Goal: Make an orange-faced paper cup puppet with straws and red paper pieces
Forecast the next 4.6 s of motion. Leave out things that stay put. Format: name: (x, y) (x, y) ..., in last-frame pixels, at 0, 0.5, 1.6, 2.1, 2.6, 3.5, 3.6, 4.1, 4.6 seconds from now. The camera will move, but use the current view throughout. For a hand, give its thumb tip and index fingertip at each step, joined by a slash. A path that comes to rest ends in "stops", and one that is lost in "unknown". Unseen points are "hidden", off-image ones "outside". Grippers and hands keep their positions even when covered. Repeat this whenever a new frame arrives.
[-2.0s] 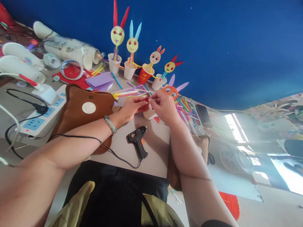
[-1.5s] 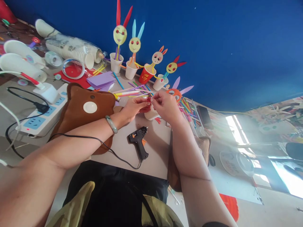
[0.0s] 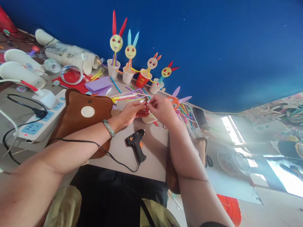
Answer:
orange-faced paper cup puppet with purple ears: (162, 110) (162, 110) (161, 110) (160, 109) (157, 109) (159, 109) (159, 109) (159, 110) (156, 110)
right hand: (150, 105)/(150, 107) (149, 104)/(148, 105) (148, 104)/(147, 105) (145, 103)/(145, 102) (168, 96)/(170, 99) (146, 105)/(147, 99) (146, 104)/(146, 100) (147, 103)/(146, 104) (159, 96)/(160, 93)

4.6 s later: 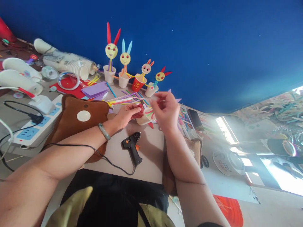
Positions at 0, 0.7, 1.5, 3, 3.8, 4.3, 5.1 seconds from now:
orange-faced paper cup puppet with purple ears: (150, 113) (149, 107) (146, 95) (151, 102) (152, 102) (153, 102) (151, 104)
left hand: (144, 108)/(141, 109) (138, 103)/(136, 103) (131, 97)/(130, 97) (141, 103)/(138, 104) stops
right hand: (152, 99)/(153, 96) (177, 89)/(173, 93) (152, 111)/(154, 111) (145, 114)/(146, 113) (144, 115)/(146, 115) (146, 113)/(148, 116) (143, 115)/(148, 117)

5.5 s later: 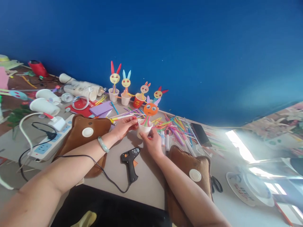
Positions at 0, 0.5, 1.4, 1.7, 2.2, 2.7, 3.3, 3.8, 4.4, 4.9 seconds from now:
left hand: (138, 120)/(136, 123) (138, 120)/(136, 122) (137, 119)/(136, 119) (137, 119)/(135, 121) (145, 134)/(147, 131) (142, 129)/(144, 127) (142, 129)/(145, 124) (143, 132)/(145, 129) (142, 128)/(144, 125) (143, 130)/(145, 128)
right hand: (140, 132)/(146, 133) (141, 132)/(147, 133) (142, 131)/(147, 131) (142, 131)/(147, 131) (141, 132)/(146, 133) (137, 134)/(141, 128) (149, 128)/(145, 131) (152, 127)/(149, 135) (153, 127)/(151, 128) (156, 126)/(155, 130)

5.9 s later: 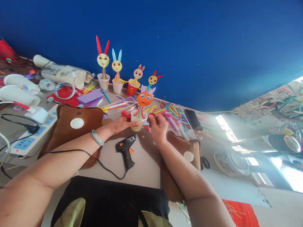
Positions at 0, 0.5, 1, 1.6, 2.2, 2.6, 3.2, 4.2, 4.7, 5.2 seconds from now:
orange-faced paper cup puppet with purple ears: (141, 112) (137, 106) (138, 108) (147, 105) (144, 107) (144, 107) (143, 108) (143, 107) (143, 108) (144, 106)
left hand: (141, 123)/(143, 119) (139, 116)/(140, 113) (139, 118)/(141, 117) (136, 112)/(134, 111) (135, 111)/(133, 112) (135, 111)/(134, 112) (135, 111)/(132, 116) (134, 111)/(132, 115) (135, 111)/(133, 114) (137, 113)/(138, 113)
right hand: (150, 114)/(150, 118) (149, 114)/(149, 114) (139, 122)/(141, 117) (141, 119)/(146, 116) (139, 121)/(144, 116) stops

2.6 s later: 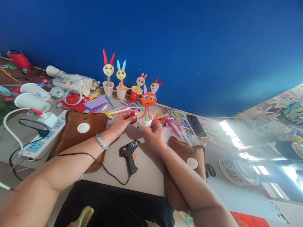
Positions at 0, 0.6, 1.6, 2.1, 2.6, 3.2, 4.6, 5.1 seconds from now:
orange-faced paper cup puppet with purple ears: (147, 112) (146, 113) (145, 113) (146, 113) (147, 111) (149, 112) (136, 119) (137, 118)
left hand: (139, 117)/(137, 118) (138, 116)/(135, 121) (137, 116)/(135, 121) (138, 116)/(136, 120) (140, 118)/(141, 118) (133, 116)/(136, 113) (136, 118)/(137, 115) (136, 119)/(138, 115)
right hand: (142, 126)/(146, 121) (141, 126)/(146, 123) (140, 127)/(145, 123) (140, 127)/(145, 123) (141, 125)/(146, 123) (144, 124)/(148, 121) (134, 132)/(139, 128) (135, 132)/(141, 127)

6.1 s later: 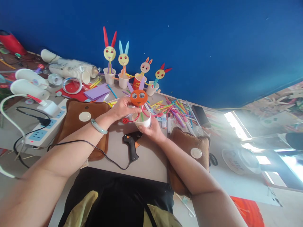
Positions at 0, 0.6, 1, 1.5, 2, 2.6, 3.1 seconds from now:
orange-faced paper cup puppet with purple ears: (142, 110) (142, 111) (143, 110) (142, 110) (160, 103) (153, 101) (150, 103)
left hand: (143, 111)/(142, 107) (145, 110)/(144, 107) (144, 113)/(144, 108) (145, 113)/(144, 109) (145, 120)/(146, 102) (151, 121)/(152, 110) (150, 123)/(150, 117)
right hand: (138, 125)/(138, 113) (139, 123)/(138, 112) (138, 123)/(139, 111) (137, 122)/(138, 111) (148, 114)/(148, 112) (155, 111)/(150, 113) (157, 109)/(150, 112)

